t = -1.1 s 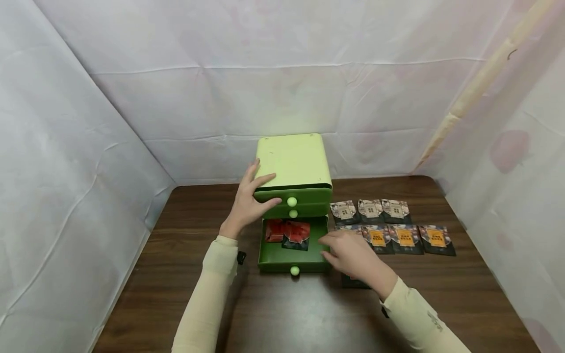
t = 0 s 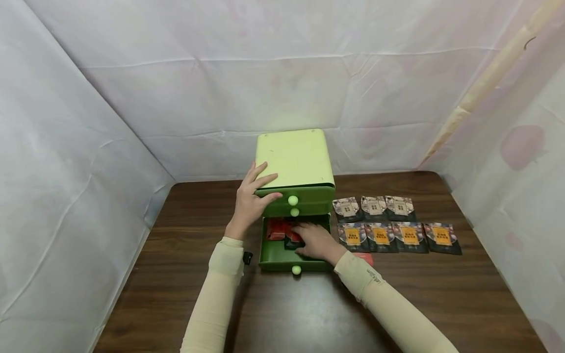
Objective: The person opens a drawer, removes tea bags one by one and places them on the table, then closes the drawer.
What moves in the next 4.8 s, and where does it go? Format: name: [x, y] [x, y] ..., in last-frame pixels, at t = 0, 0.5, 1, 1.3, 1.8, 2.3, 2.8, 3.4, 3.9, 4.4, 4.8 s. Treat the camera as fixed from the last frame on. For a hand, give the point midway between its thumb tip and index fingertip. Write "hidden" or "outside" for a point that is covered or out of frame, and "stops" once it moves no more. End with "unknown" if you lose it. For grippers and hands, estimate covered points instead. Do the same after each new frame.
red and black tea bag: [294, 235] [298, 236] [302, 236] [305, 234] [312, 245] [333, 246] [377, 258] [382, 261] [384, 265] [388, 267] [388, 267]
right hand: [290, 242] [294, 235] [301, 237] [304, 236] [311, 243] [338, 249] [373, 260] [385, 263] [383, 272] [380, 276] [379, 276]

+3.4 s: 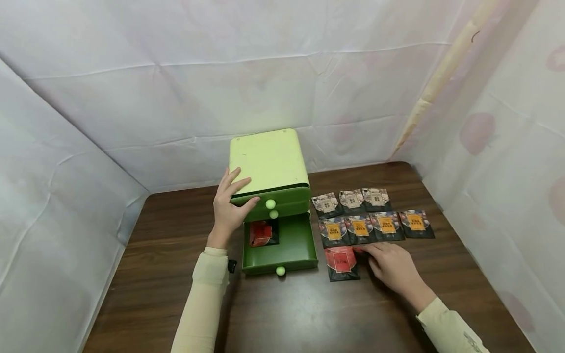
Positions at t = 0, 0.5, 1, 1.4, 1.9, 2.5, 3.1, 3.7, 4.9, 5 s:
right hand: [365, 255] [364, 264] [361, 268] [361, 268] [360, 270] [351, 262] [308, 252] [281, 249] [260, 246] [261, 245]

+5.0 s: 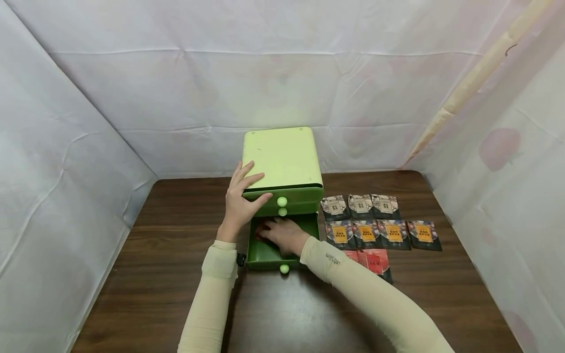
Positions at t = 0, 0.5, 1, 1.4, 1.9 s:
red and black tea bag: [264, 231] [269, 238] [280, 243] [295, 246] [314, 242]
right hand: [266, 241] [267, 238] [283, 246] [298, 250] [319, 249]

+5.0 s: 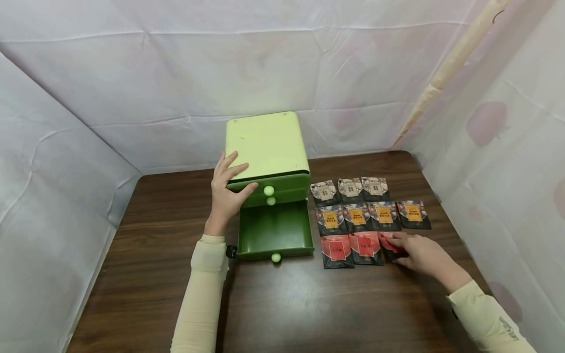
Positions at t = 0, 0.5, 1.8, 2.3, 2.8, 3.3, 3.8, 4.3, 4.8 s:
green drawer with round knob: [275, 232] [275, 232] [275, 232] [275, 232] [275, 232] [275, 232] [275, 232] [275, 231] [275, 218]
right hand: [392, 254] [389, 256] [365, 246] [324, 235] [292, 252] [276, 278] [277, 278] [276, 268] [275, 248]

